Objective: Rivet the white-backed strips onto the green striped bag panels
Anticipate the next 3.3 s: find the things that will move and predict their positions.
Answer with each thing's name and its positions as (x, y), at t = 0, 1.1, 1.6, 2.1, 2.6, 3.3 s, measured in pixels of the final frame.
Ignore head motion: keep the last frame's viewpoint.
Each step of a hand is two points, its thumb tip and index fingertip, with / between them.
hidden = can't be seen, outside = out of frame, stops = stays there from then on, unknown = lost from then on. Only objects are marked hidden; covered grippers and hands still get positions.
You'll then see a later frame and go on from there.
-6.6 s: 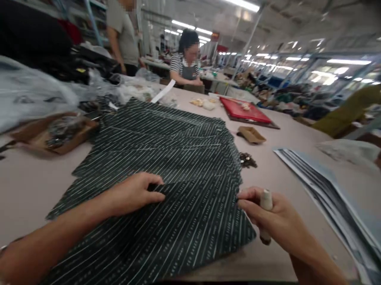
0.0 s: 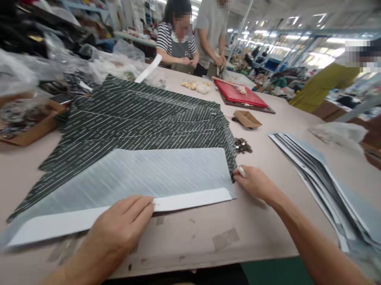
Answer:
green striped bag panel with white strip: (140, 184) (124, 189) (125, 187) (123, 186) (123, 184) (128, 186)
white-handled hand tool: (242, 173) (251, 184) (187, 186) (162, 193) (162, 195) (180, 197)
small silver washer: hidden hidden (169, 188) (151, 205) (148, 204) (156, 209)
left hand: (139, 217)/(152, 209) (135, 233)/(156, 218) (142, 232)/(156, 218) (141, 236)/(157, 218) (143, 233)/(157, 214) (146, 227)/(157, 215)
right hand: (237, 176)/(233, 177) (233, 176)/(233, 173) (174, 194)/(170, 193) (158, 205)/(153, 210) (155, 203)/(156, 209) (199, 163)/(194, 173)

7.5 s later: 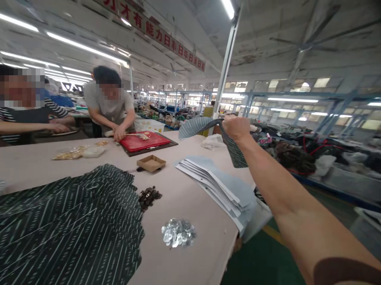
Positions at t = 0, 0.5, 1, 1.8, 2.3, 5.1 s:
green striped bag panel with white strip: (215, 128) (219, 173) (207, 182) stops
white-handled hand tool: hidden hidden (162, 200) (155, 198) (157, 198) outside
right hand: (222, 126)/(226, 122) (207, 176)/(209, 172) (156, 209)/(162, 207) (149, 205)/(154, 201) (150, 206)/(155, 209) outside

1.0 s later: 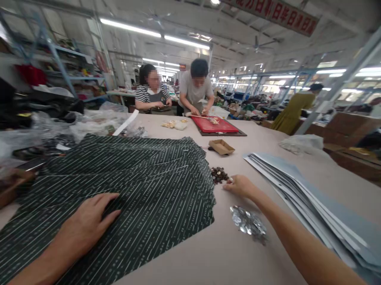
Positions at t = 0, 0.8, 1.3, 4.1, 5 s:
green striped bag panel with white strip: (131, 226) (134, 210) (109, 245) outside outside
white-handled hand tool: (230, 181) (224, 177) (230, 177) (261, 281) (168, 279)
left hand: (118, 205)/(119, 196) (114, 201)/(120, 197) (108, 214)/(119, 204) (114, 276)/outside outside
right hand: (224, 186)/(229, 187) (219, 180)/(221, 178) (222, 181)/(226, 186) (219, 263)/(224, 254) outside

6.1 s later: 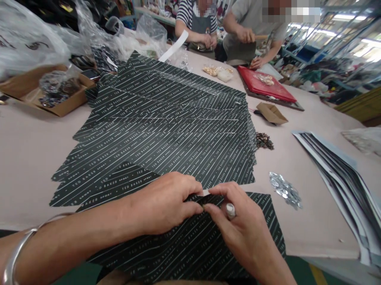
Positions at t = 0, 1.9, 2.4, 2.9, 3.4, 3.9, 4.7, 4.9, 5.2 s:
green striped bag panel with white strip: (182, 237) hidden hidden hidden (170, 210) (169, 214) (175, 215) stops
white-handled hand tool: (230, 211) (320, 217) (322, 222) (316, 218) (211, 186) (204, 183) (216, 181) (213, 177) (208, 176)
small silver washer: hidden hidden hidden (291, 196) (190, 181) stops
right hand: (212, 203)/(207, 195) (301, 205)/(296, 208) (302, 206)/(297, 200) (290, 193)/(295, 193) (193, 182)/(194, 183) (191, 183)/(188, 184) (243, 145)/(237, 151) (241, 147)/(233, 153) (231, 147)/(227, 154)

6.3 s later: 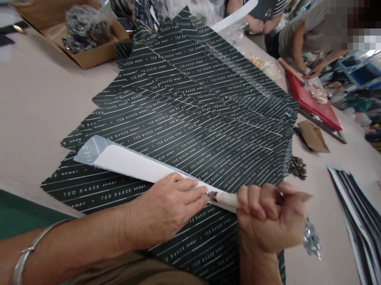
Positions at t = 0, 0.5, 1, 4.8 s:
green striped bag panel with white strip: (190, 230) (188, 225) hidden outside
white-handled hand tool: (235, 203) (242, 205) (203, 174) hidden
right hand: (303, 188)/(283, 193) (253, 191)/(235, 196) (180, 155)/(173, 169) (362, 231)/(367, 232)

